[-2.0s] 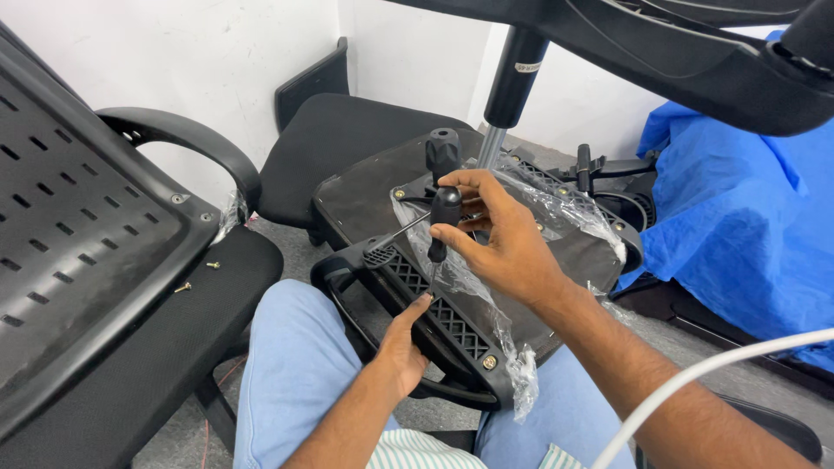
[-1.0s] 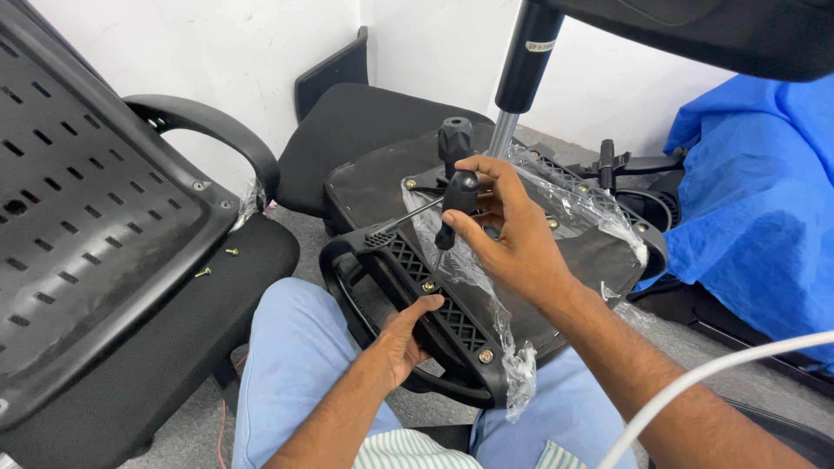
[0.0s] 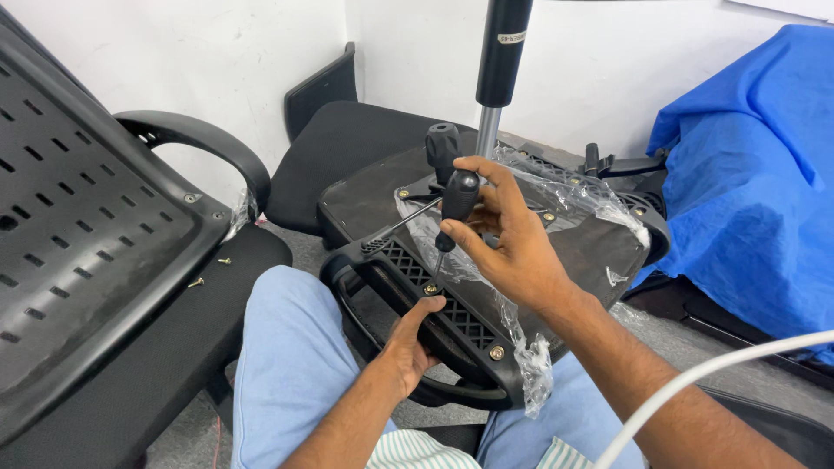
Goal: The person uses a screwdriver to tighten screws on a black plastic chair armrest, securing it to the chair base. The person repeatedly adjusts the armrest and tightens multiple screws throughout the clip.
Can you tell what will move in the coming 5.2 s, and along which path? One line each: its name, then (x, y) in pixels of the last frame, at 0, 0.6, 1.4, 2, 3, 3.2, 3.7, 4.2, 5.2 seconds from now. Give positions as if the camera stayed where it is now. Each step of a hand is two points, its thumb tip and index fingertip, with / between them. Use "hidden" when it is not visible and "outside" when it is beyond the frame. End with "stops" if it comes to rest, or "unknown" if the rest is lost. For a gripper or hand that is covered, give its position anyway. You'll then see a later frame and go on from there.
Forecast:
black-handled screwdriver: (451, 224) (451, 223) (438, 225) (437, 222) (434, 220) (435, 221) (442, 215) (437, 216) (431, 211)
left hand: (441, 300)/(448, 309) (436, 300)/(445, 312) (440, 314)/(400, 326) (445, 246)/(434, 232) (443, 246)/(432, 224) (444, 245)/(437, 229) (443, 245)/(438, 230) (439, 240)/(440, 225) (448, 227)/(429, 227)
right hand: (447, 228)/(463, 164) (447, 225)/(464, 157) (428, 229)/(439, 165) (438, 223)/(437, 154) (426, 233)/(435, 183) (423, 235)/(431, 185) (424, 232)/(445, 187) (436, 222)/(423, 175) (423, 213)/(419, 175)

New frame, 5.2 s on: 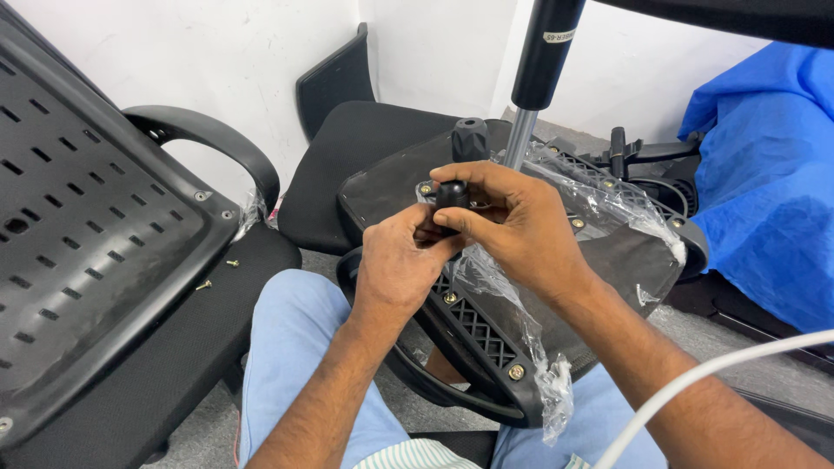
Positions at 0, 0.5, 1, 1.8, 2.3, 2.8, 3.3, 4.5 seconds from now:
black-handled screwdriver: (451, 215) (444, 216) (453, 211) (468, 209) (473, 214) (460, 215) stops
left hand: (470, 232)/(448, 230) (462, 239)/(454, 229) (466, 233)/(457, 227) (477, 242)/(467, 228) (478, 247)/(463, 229) (469, 244)/(462, 231) (464, 247)/(463, 230) (477, 241)/(468, 235)
right hand: (444, 219)/(439, 177) (446, 218)/(439, 172) (451, 217)/(443, 164) (447, 216)/(477, 181) (450, 220)/(480, 184) (458, 222)/(461, 176) (461, 219)/(448, 172) (454, 219)/(448, 177)

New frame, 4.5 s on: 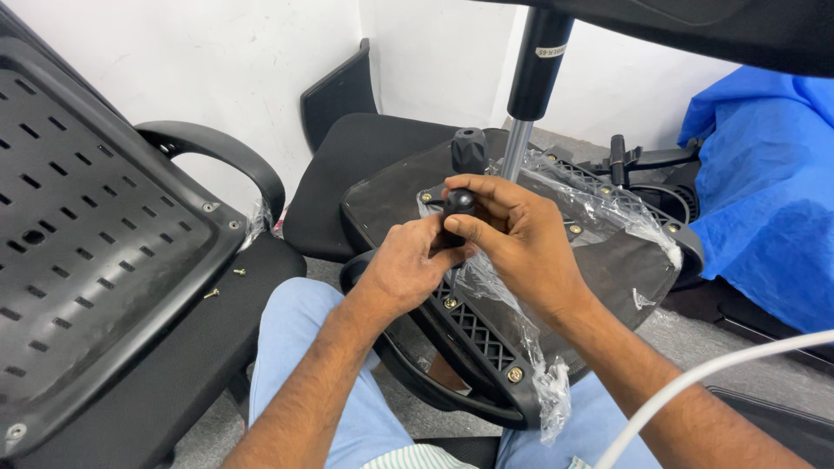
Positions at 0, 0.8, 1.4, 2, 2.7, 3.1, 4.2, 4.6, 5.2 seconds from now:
black-handled screwdriver: (455, 221) (454, 219) (460, 216) (460, 227) (468, 226) (558, 235) (536, 348) (541, 339) (554, 344)
left hand: (477, 246)/(468, 240) (475, 251)/(453, 242) (473, 246)/(458, 246) (470, 253)/(465, 255) (467, 261)/(464, 239) (429, 302)/(411, 303) (382, 215)/(354, 236) (380, 220)/(364, 241) (384, 230)/(361, 253)
right hand: (454, 224)/(447, 185) (456, 220)/(447, 183) (460, 224)/(453, 175) (460, 235)/(455, 187) (473, 230)/(466, 176) (551, 195)/(535, 155) (438, 367)/(456, 273) (468, 367)/(457, 274) (481, 376)/(468, 282)

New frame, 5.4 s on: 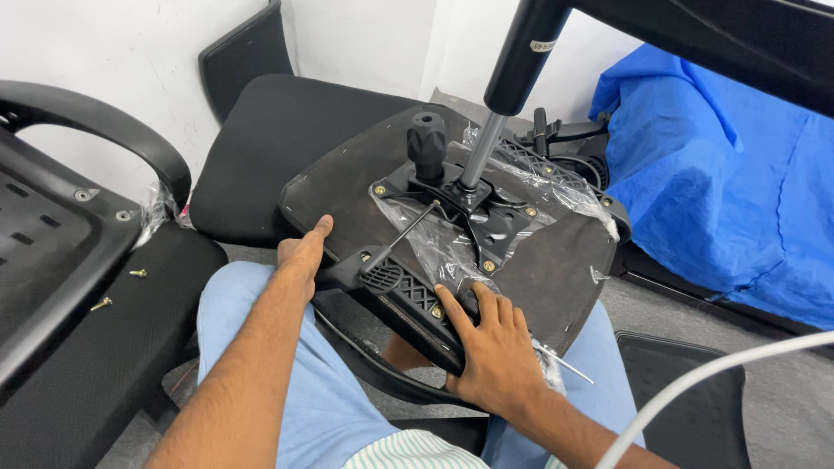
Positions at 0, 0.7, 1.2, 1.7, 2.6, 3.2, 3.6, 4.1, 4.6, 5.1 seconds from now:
black-handled screwdriver: (526, 339) (515, 339) (500, 331) (450, 290) (447, 292) (451, 294) (462, 295) (399, 258) (396, 264) (389, 272)
black loop armrest with lattice bracket: (421, 332) (413, 328) (409, 331) (411, 329) (411, 327) (410, 331) (412, 333) (407, 340) (398, 336) (389, 332)
slotted black plastic backrest: (46, 234) (46, 234) (46, 234) (46, 234) (46, 234) (46, 234) (46, 234) (46, 234) outside outside
left hand: (328, 219)/(306, 249) (335, 215)/(298, 241) (360, 237)/(288, 242) (356, 233)/(291, 243) (364, 232)/(289, 244) (264, 228)/(254, 229) (131, 345)/(130, 335) (4, 360)/(65, 360) (2, 348)/(21, 341) outside
right hand: (454, 379)/(440, 283) (439, 372)/(439, 282) (396, 347)/(427, 278) (368, 304)/(393, 252) (366, 306)/(393, 247) (370, 321)/(393, 247) (370, 293)/(392, 247) (399, 270)/(384, 248) (371, 283)/(373, 239) (365, 287)/(359, 229)

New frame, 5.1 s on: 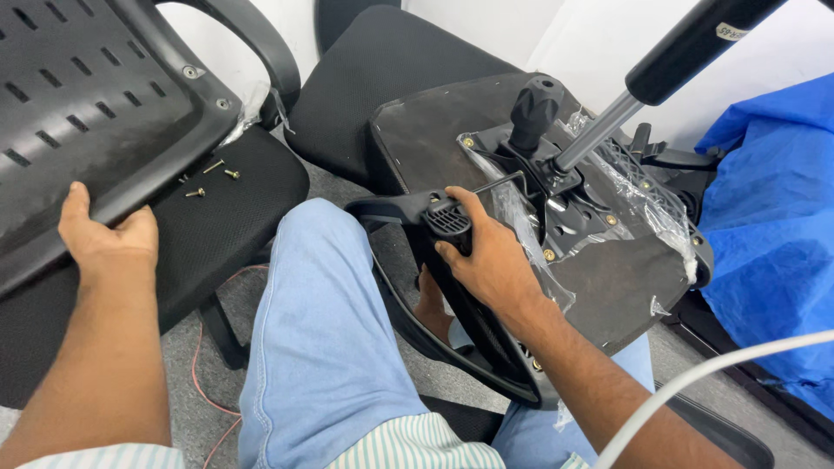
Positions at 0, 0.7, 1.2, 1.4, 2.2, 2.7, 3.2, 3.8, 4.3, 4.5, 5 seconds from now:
black-handled screwdriver: (468, 241) hidden hidden hidden hidden (520, 210) (506, 151) (457, 165) (504, 167) (496, 162) (505, 166)
long brass screw: (214, 167) (214, 167) (214, 167) (214, 167) (289, 151) (348, 138) (468, 149) (438, 191) (436, 196) stops
left hand: (70, 184)/(91, 176) (192, 194)/(189, 213) (242, 182)/(206, 185) (232, 173)/(203, 189) (219, 182)/(208, 182) (340, 149)/(336, 141) (456, 163)/(454, 153) (411, 191)/(393, 163) (411, 192)/(406, 180) (413, 192)/(410, 184) (413, 192)/(411, 188)
right hand: (440, 248)/(452, 188) (444, 251)/(454, 190) (446, 249)/(455, 189) (445, 249)/(454, 190) (449, 254)/(455, 190) (487, 203)/(492, 185) (469, 157)/(476, 152) (447, 190)/(443, 181) (446, 199)/(443, 191) (447, 201)/(448, 193) (429, 207)/(460, 195)

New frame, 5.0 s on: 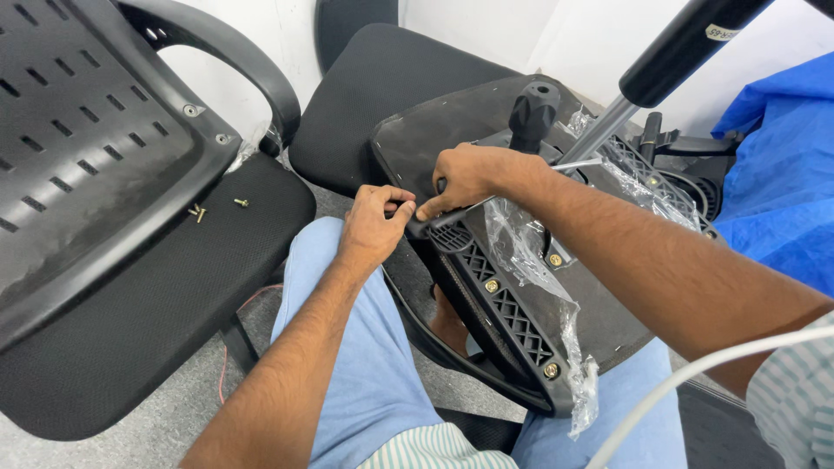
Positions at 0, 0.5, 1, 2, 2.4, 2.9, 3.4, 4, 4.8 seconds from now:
black-handled screwdriver: (502, 175) (497, 172) (499, 173) (447, 182) (443, 183) (444, 182) (502, 191) (502, 183) (494, 150)
left hand: (412, 206)/(410, 201) (413, 206)/(411, 201) (413, 205)/(411, 202) (396, 145)/(359, 180) (398, 146)/(357, 180) (403, 153)/(354, 180) (404, 154)/(355, 180) (404, 157)/(354, 180) (401, 161)/(360, 182)
right hand: (428, 220)/(459, 205) (446, 211)/(436, 207) (420, 206)/(457, 198) (438, 211)/(452, 206) (436, 213)/(452, 204) (440, 216)/(438, 207) (431, 213)/(452, 195) (446, 215)/(439, 209) (465, 151)/(442, 110)

